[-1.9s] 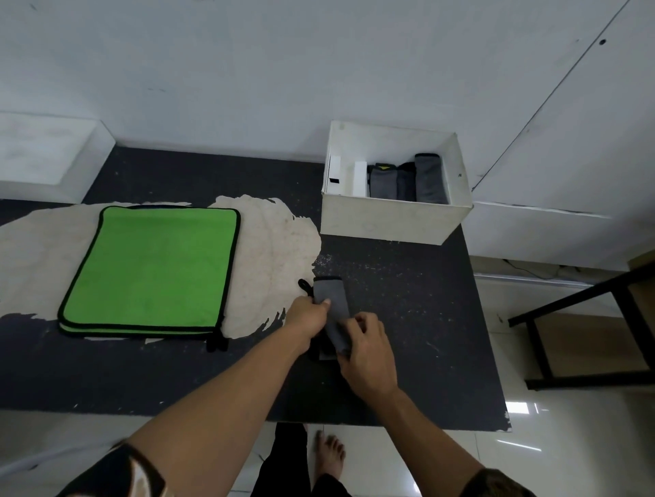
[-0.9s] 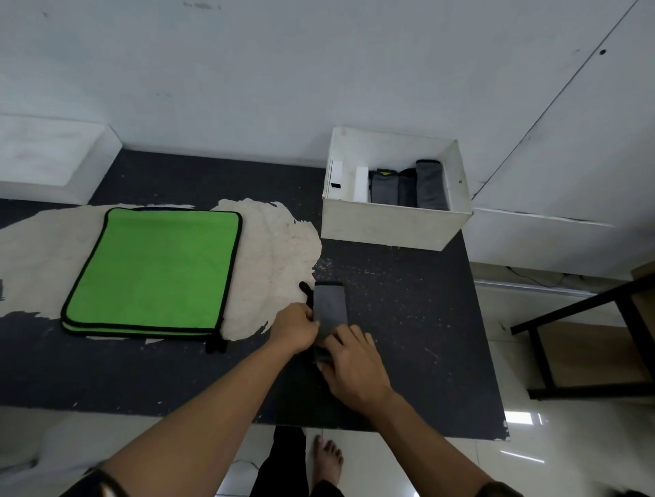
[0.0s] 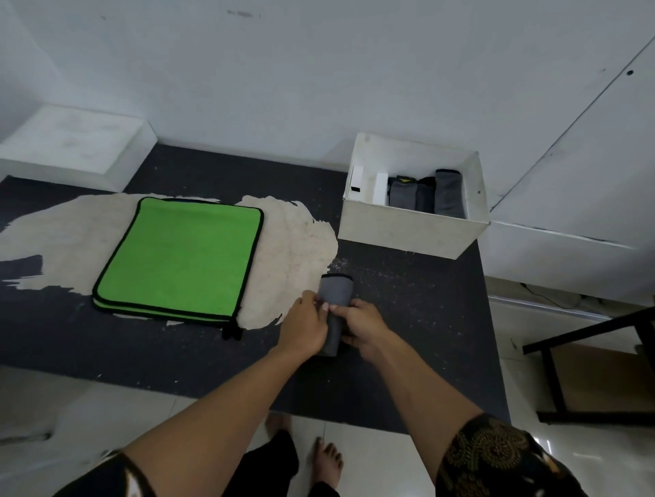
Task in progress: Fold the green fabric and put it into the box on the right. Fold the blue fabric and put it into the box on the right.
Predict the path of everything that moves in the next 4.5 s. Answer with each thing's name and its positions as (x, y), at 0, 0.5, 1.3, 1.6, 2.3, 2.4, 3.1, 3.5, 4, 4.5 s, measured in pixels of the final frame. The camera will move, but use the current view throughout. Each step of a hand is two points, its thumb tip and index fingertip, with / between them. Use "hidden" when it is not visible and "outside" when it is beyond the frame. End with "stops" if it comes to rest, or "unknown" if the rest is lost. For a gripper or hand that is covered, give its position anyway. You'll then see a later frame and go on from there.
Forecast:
folded gray cloth with black trim: (334, 313) (333, 254) (395, 168) (384, 185) (384, 184) (385, 180) (376, 184) stops
green cloth with gray back: (184, 257) (184, 257) (184, 257) (184, 257) (184, 257) (184, 257) (184, 257) (196, 254) stops
left hand: (324, 301)/(318, 297) (315, 235)/(316, 223) (383, 161)/(378, 166) (373, 177)/(373, 173) (373, 197)/(378, 164) (376, 188)/(381, 160) (190, 247)/(181, 213) (130, 306)/(149, 290) (146, 306)/(147, 289) (137, 302)/(146, 295)
right hand: (330, 306)/(333, 303) (325, 248)/(326, 243) (406, 159)/(414, 148) (396, 181)/(399, 173) (394, 191)/(403, 167) (394, 184)/(405, 164) (251, 251)/(264, 224) (207, 307)/(206, 298) (187, 312)/(205, 299) (207, 308)/(205, 300)

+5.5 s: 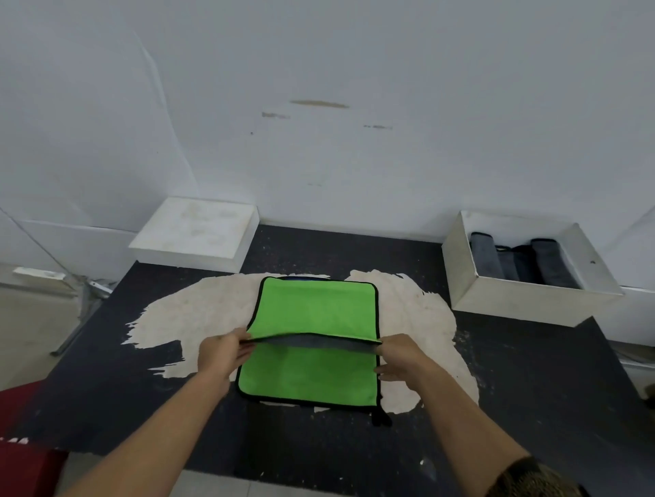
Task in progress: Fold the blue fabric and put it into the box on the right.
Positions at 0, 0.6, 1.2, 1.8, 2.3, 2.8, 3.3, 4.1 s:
green cloth with gray back: (315, 313) (314, 320) (317, 321) (318, 329) (316, 305) (345, 254) (434, 311) (462, 391)
left hand: (246, 333)/(249, 339) (250, 331)/(250, 331) (255, 327)/(257, 325) (246, 347)/(258, 332) (245, 296)/(255, 284) (280, 228)/(289, 215) (366, 288)/(371, 263) (412, 415)/(402, 383)
right hand: (370, 350)/(370, 353) (370, 331)/(366, 343) (389, 354)/(377, 337) (389, 358)/(375, 345) (388, 316)/(375, 301) (426, 244)/(425, 247) (527, 328)/(517, 305) (548, 442)/(544, 418)

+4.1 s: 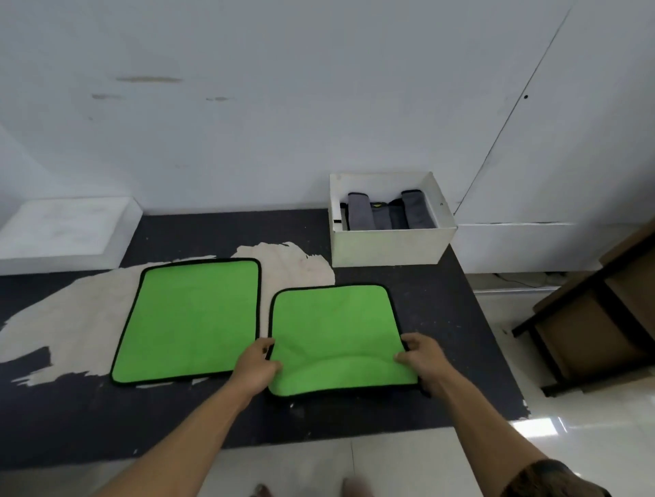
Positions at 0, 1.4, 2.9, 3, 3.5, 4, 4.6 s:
green cloth with gray back: (337, 338) (348, 352) (355, 348) (355, 348) (359, 339) (351, 333) (347, 319)
left hand: (278, 367)/(275, 342) (288, 396)/(272, 376) (287, 414)/(295, 404) (288, 412)/(295, 403) (288, 356)/(293, 352) (293, 338)/(292, 335) (281, 313)/(283, 319)
right hand: (398, 364)/(399, 345) (379, 381)/(385, 335) (413, 407)/(400, 387) (416, 405)/(404, 386) (431, 344)/(427, 340) (414, 326)/(415, 328) (406, 293)/(407, 296)

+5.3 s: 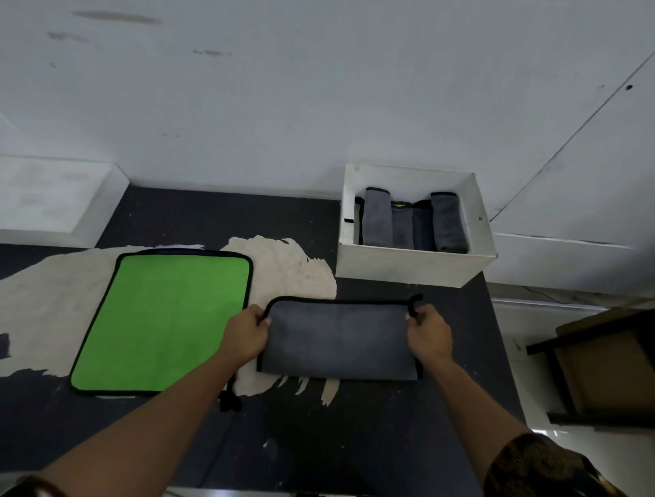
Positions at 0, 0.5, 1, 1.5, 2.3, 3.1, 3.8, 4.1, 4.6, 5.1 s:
green cloth with gray back: (340, 338) (337, 342) (351, 350) (345, 354) (345, 357) (345, 354) (369, 358) (374, 361) (376, 366) (357, 355)
left hand: (267, 319)/(264, 323) (283, 355)/(259, 346) (282, 354)/(278, 362) (283, 361)/(284, 355) (303, 353)/(292, 320) (293, 349)/(297, 318) (311, 351)/(300, 355) (346, 371)/(358, 338) (376, 338)/(373, 329) (347, 346)/(349, 348)
right hand: (409, 315)/(414, 318) (402, 354)/(425, 351) (431, 363)/(431, 371) (415, 371)/(426, 376) (369, 358)/(390, 335) (385, 358)/(396, 331) (439, 372)/(445, 376) (440, 372)/(446, 373) (413, 347)/(416, 337) (356, 385)/(364, 373)

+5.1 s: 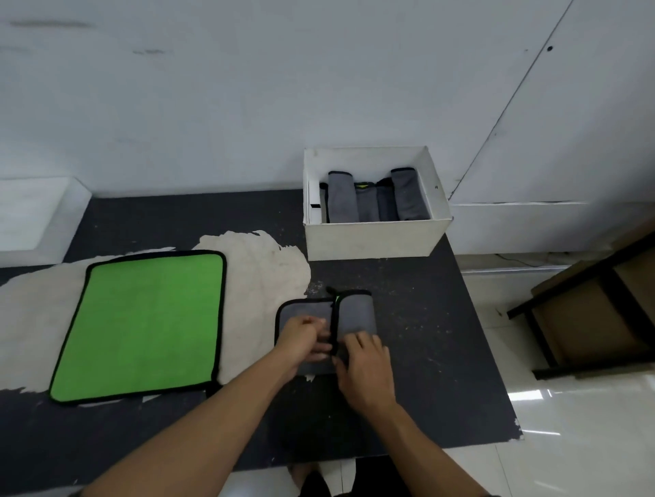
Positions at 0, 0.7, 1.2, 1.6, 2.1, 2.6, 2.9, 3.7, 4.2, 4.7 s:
green cloth with gray back: (334, 329) (329, 327) (311, 334) (314, 335) (315, 335) (312, 333) (309, 336) (314, 335) (314, 331) (299, 331)
left hand: (323, 321)/(325, 324) (317, 319)/(317, 312) (276, 342)/(274, 349) (282, 345)/(280, 351) (284, 343)/(280, 342) (312, 344)/(307, 304) (302, 351)/(297, 315) (296, 368)/(299, 337) (303, 367)/(320, 326) (325, 314)/(318, 315)
right hand: (335, 357)/(341, 344) (352, 362)/(364, 336) (343, 365)/(347, 340) (351, 371)/(346, 340) (340, 368)/(344, 358) (317, 338)/(319, 307) (317, 342)/(320, 306) (330, 342)/(348, 323) (343, 337)/(349, 331) (309, 344)/(307, 335)

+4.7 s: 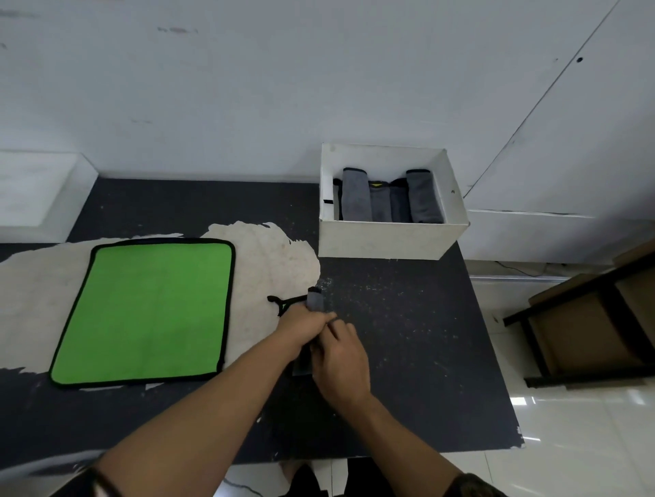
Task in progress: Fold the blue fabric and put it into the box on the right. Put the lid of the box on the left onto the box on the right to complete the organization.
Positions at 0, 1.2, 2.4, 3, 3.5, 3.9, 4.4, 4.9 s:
green cloth with gray back: (309, 328) (306, 328) (298, 293) (371, 166) (337, 196) (340, 193) stops
left hand: (336, 312)/(327, 312) (291, 307)/(288, 326) (287, 284)/(280, 298) (332, 181)/(315, 169) (271, 219)/(259, 214) (252, 239)/(239, 231) (170, 289)/(147, 259) (87, 395)/(112, 354)
right hand: (319, 341)/(317, 332) (316, 375)/(311, 364) (295, 286)/(302, 281) (379, 142)/(382, 144) (342, 183)/(355, 187) (328, 203)/(329, 187) (246, 258)/(250, 242) (206, 378)/(194, 361)

